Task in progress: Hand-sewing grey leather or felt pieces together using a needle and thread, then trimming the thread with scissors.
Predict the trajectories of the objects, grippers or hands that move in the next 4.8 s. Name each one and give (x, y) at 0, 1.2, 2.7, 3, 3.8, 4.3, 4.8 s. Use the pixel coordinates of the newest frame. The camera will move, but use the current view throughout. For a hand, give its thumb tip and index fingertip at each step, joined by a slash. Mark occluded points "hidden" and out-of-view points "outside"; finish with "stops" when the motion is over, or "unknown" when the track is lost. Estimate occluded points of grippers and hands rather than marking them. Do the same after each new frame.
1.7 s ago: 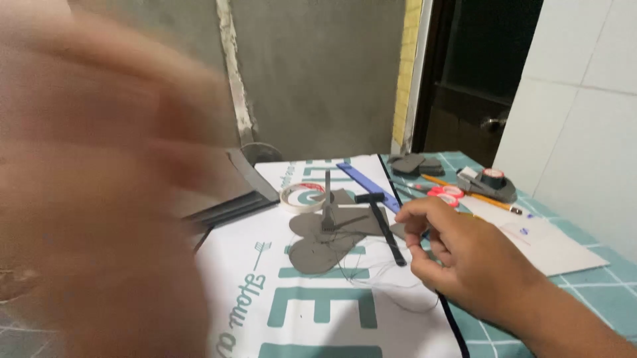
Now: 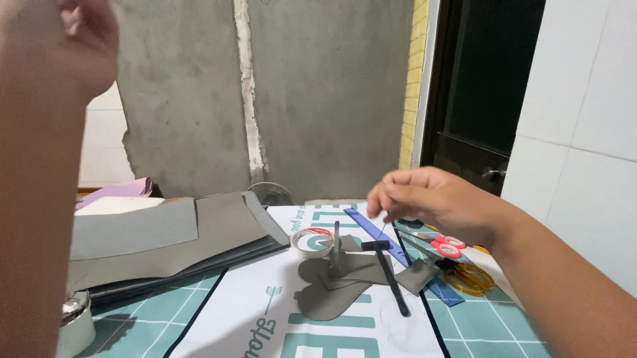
thin grey thread with needle: (382, 231) (301, 181) (317, 211) (332, 235) (332, 246) (339, 249) (339, 254)
right hand: (383, 188)/(379, 214) (463, 190)/(466, 206) (428, 221)/(424, 215) (375, 246)/(373, 244) (365, 259)/(356, 256) (366, 243)/(368, 245) (363, 261)/(360, 257)

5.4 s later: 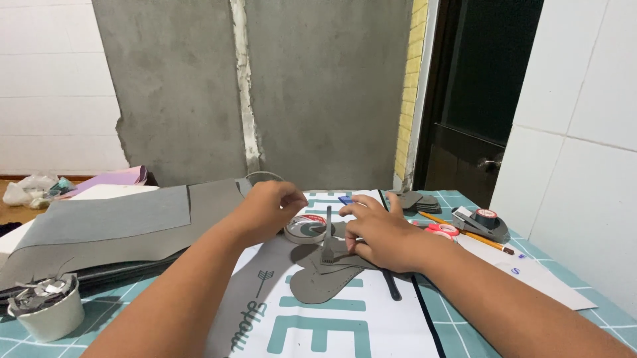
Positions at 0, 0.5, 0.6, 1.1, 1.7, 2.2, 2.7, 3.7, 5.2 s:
thin grey thread with needle: (328, 234) (326, 180) (327, 178) (326, 174) (327, 173) (336, 174) (338, 181) (335, 186) (423, 166)
left hand: (297, 204)/(303, 202) (222, 161)/(225, 161) (212, 161)/(214, 161) (194, 167)/(194, 168) (169, 177)/(167, 176) (152, 187)/(151, 183) (137, 195)/(136, 191) (138, 188)/(136, 195) (331, 113)/(326, 100)
right hand: (353, 248)/(356, 252) (417, 191)/(415, 197) (427, 190)/(422, 196) (455, 179)/(443, 184) (494, 173)/(481, 174) (516, 178)/(512, 178) (536, 185)/(533, 183) (534, 188)/(530, 185) (431, 163)/(429, 158)

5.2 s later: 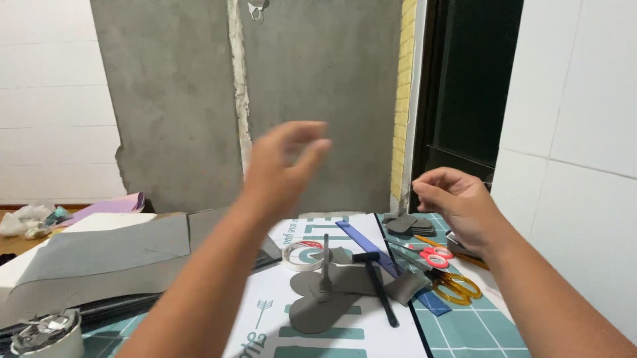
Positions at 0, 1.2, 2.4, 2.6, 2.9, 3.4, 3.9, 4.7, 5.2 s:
thin grey thread with needle: (410, 189) (433, 165) (445, 158) (440, 152) (424, 151) (367, 197) (354, 206) (361, 212) (379, 216)
left hand: (321, 143)/(317, 131) (394, 164)/(383, 167) (391, 181)/(397, 189) (348, 166)/(349, 174) (278, 152)/(285, 162) (209, 191)/(222, 194) (182, 204)/(191, 201) (171, 215)/(165, 223) (194, 226)/(176, 224)
right hand: (418, 186)/(416, 181) (464, 162)/(462, 159) (484, 154)/(485, 153) (524, 149)/(530, 149) (542, 158)/(546, 158) (529, 194)/(525, 191) (544, 201)/(539, 196) (567, 222)/(571, 204) (595, 233)/(594, 213)

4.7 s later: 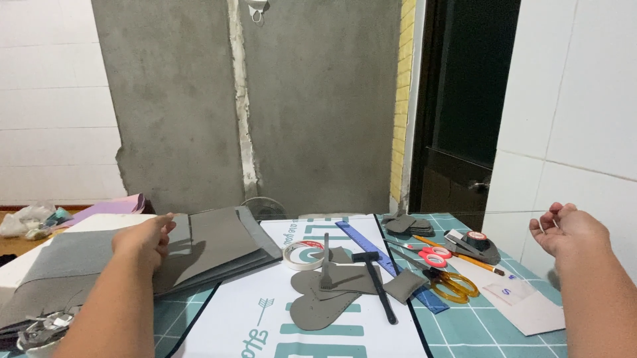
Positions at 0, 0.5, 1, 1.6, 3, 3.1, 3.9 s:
thin grey thread with needle: (358, 214) (376, 218) (374, 216) (373, 214) (337, 215) (337, 215) (339, 198)
left hand: (171, 217)/(165, 225) (193, 227)/(176, 226) (184, 221)/(176, 215) (173, 219)/(162, 215) (133, 223)/(130, 221) (137, 223)/(133, 221) (177, 191)/(172, 184)
right hand: (560, 224)/(563, 206) (587, 234)/(585, 215) (584, 226)/(584, 211) (576, 221)/(574, 213) (533, 209)/(529, 211) (536, 211)/(531, 211) (504, 185)/(505, 184)

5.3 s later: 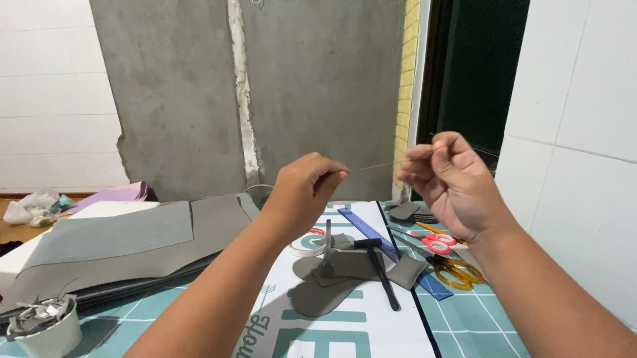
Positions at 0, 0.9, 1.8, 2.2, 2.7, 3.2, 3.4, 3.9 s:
thin grey thread with needle: (376, 166) (400, 147) (389, 174) (389, 163) (369, 195) (359, 205) (360, 207) (364, 212)
left hand: (337, 174)/(344, 173) (246, 157)/(255, 160) (234, 176)/(214, 195) (227, 152)/(209, 172) (207, 188)/(186, 216) (188, 197)/(191, 213) (193, 199)/(196, 217) (206, 195)/(206, 221)
right hand: (440, 149)/(435, 147) (526, 137)/(525, 145) (564, 167)/(559, 167) (570, 170)/(566, 169) (546, 198)/(545, 184) (543, 218)/(550, 199) (542, 217)/(545, 186) (531, 226)/(528, 208)

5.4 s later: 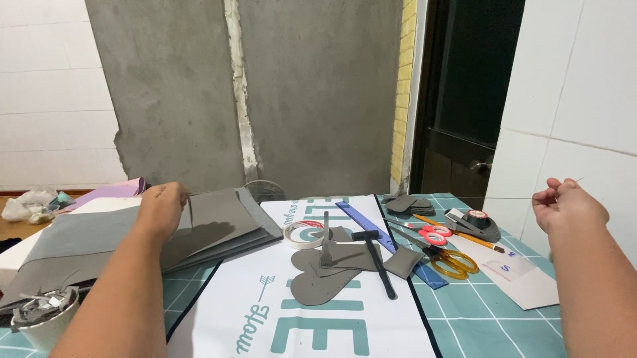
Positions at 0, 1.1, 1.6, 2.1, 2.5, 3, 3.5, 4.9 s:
thin grey thread with needle: (363, 197) (356, 199) (356, 201) (347, 202) (350, 201) (347, 198) (352, 208) (353, 196)
left hand: (177, 199)/(168, 204) (175, 181)/(167, 193) (168, 192)/(161, 201) (162, 188)/(144, 205) (161, 186)/(151, 200) (158, 186)/(151, 197) (171, 181)/(175, 200) (157, 189)/(157, 205)
right hand: (554, 204)/(563, 182) (556, 207)/(562, 184) (554, 199)/(555, 185) (543, 189)/(541, 186) (548, 206)/(549, 190) (545, 203)/(547, 186) (542, 186)/(541, 181) (558, 198)/(558, 186)

